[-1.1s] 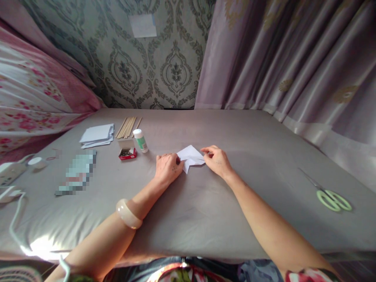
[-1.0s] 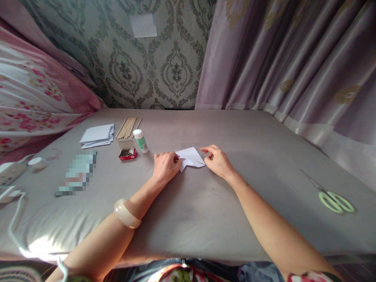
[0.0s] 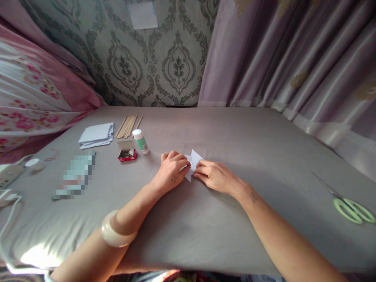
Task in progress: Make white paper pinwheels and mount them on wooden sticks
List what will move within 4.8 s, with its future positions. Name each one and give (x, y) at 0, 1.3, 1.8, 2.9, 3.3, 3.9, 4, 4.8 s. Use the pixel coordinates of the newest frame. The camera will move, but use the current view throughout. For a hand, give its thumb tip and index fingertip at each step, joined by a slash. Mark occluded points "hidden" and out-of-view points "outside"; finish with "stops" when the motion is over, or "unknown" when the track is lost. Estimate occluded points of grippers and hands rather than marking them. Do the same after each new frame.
left hand: (190, 166)/(190, 168) (189, 174)/(188, 177) (189, 173)/(190, 176) (189, 173)/(192, 173) (189, 173)/(192, 174) (188, 169)/(188, 172) (188, 168)/(187, 169) (178, 159)/(180, 160)
right hand: (195, 176)/(193, 178) (196, 167)/(196, 165) (195, 166)/(195, 166) (194, 166)/(190, 166) (194, 166)/(190, 166) (195, 169)/(191, 173) (195, 170)/(191, 173) (213, 168)/(202, 160)

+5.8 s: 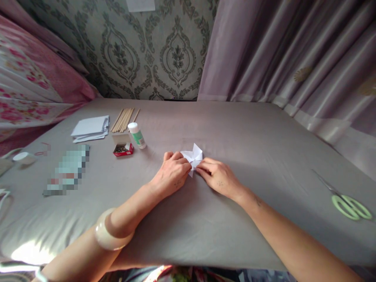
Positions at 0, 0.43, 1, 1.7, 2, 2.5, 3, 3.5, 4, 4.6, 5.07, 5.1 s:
left hand: (191, 170)/(189, 175) (192, 174)/(187, 179) (192, 172)/(191, 176) (191, 173)/(192, 174) (191, 173)/(192, 174) (191, 173)/(193, 174) (190, 173)/(193, 175) (191, 173)/(191, 177) (179, 151)/(180, 156) (175, 150)/(177, 153) stops
right hand: (197, 170)/(194, 173) (196, 166)/(195, 167) (196, 164)/(196, 162) (197, 162)/(194, 163) (196, 162)/(192, 162) (196, 163)/(193, 163) (196, 163)/(192, 163) (197, 164)/(194, 167) (197, 163)/(195, 168) (203, 158)/(195, 158) (197, 162)/(192, 164) (197, 162)/(193, 165)

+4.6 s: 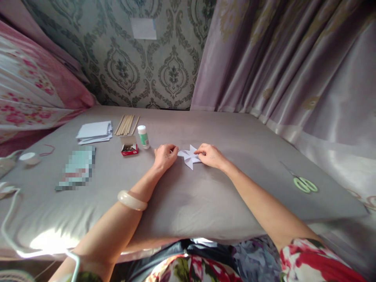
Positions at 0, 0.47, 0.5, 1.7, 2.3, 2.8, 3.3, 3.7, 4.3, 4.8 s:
small metal thumbtack: hidden hidden hidden hidden hidden hidden hidden (164, 136) (189, 143) (206, 148)
left hand: (177, 148)/(177, 151) (177, 149)/(177, 153) (177, 149)/(177, 153) (183, 160)/(184, 161) (120, 147)/(123, 148) (128, 148)/(131, 149) (121, 142)/(122, 144) (165, 137)/(162, 141) (199, 155)/(196, 159) (186, 145)/(184, 150)
right hand: (200, 154)/(193, 155) (196, 158)/(191, 160) (195, 158)/(192, 161) (207, 154)/(202, 147) (208, 154)/(207, 149) (208, 155)/(206, 150) (207, 155)/(206, 148) (204, 147)/(203, 145) (197, 157)/(195, 156) (206, 147)/(206, 150)

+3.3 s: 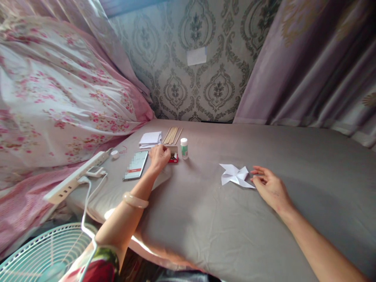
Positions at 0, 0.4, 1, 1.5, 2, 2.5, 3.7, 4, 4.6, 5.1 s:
white paper pinwheel: (236, 175) (236, 175) (236, 175) (236, 175) (237, 175) (243, 168) (246, 167) stops
small metal thumbtack: hidden (205, 151) (231, 161) (253, 169) (251, 169) (250, 172) stops
left hand: (167, 149)/(167, 151) (206, 152)/(202, 154) (243, 177)/(238, 181) (226, 162)/(224, 166) (230, 173)/(225, 173) (241, 166)/(230, 163) (252, 171)/(248, 168) (252, 171)/(251, 168) stops
right hand: (253, 177)/(252, 168) (251, 168)/(249, 164) (241, 179)/(238, 177) (253, 169)/(252, 172) (251, 169)/(251, 169) (253, 173)/(252, 175) (252, 174)/(250, 176) stops

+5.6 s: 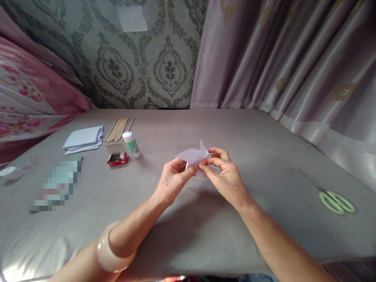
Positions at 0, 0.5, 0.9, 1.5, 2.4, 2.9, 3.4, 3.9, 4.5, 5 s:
white paper pinwheel: (196, 160) (196, 161) (196, 161) (198, 163) (195, 167) stops
left hand: (202, 167)/(201, 157) (202, 166)/(201, 158) (201, 166)/(200, 158) (202, 168)/(200, 163) (199, 169)/(197, 167) stops
right hand: (201, 165)/(200, 167) (200, 165)/(199, 166) (200, 163)/(204, 165) (199, 164)/(199, 163) (195, 167)/(196, 168) stops

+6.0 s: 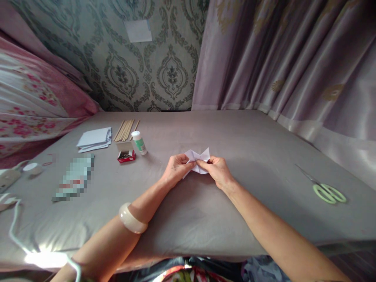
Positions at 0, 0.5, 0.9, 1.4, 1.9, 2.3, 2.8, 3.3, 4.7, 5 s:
white paper pinwheel: (197, 161) (199, 155) (200, 155) (179, 149) (178, 148) (185, 149) (187, 149) (188, 149) (192, 151) (193, 151)
small metal thumbtack: hidden hidden hidden (194, 164) hidden hidden hidden (192, 156) stops
left hand: (201, 163)/(199, 161) (198, 155)/(197, 159) (201, 157)/(199, 156) (182, 148)/(177, 152) (180, 150)/(175, 153) (186, 151)/(184, 150) (188, 151)/(186, 150) (190, 153)/(189, 151) (195, 156)/(196, 152) (194, 156)/(196, 152)
right hand: (195, 160)/(197, 162) (202, 156)/(201, 155) (201, 157)/(202, 156) (204, 154)/(203, 155) (194, 163)/(192, 164) (198, 170)/(194, 172) (204, 172)/(202, 175) (194, 156)/(194, 158) (195, 154)/(195, 156) (195, 153)/(195, 157)

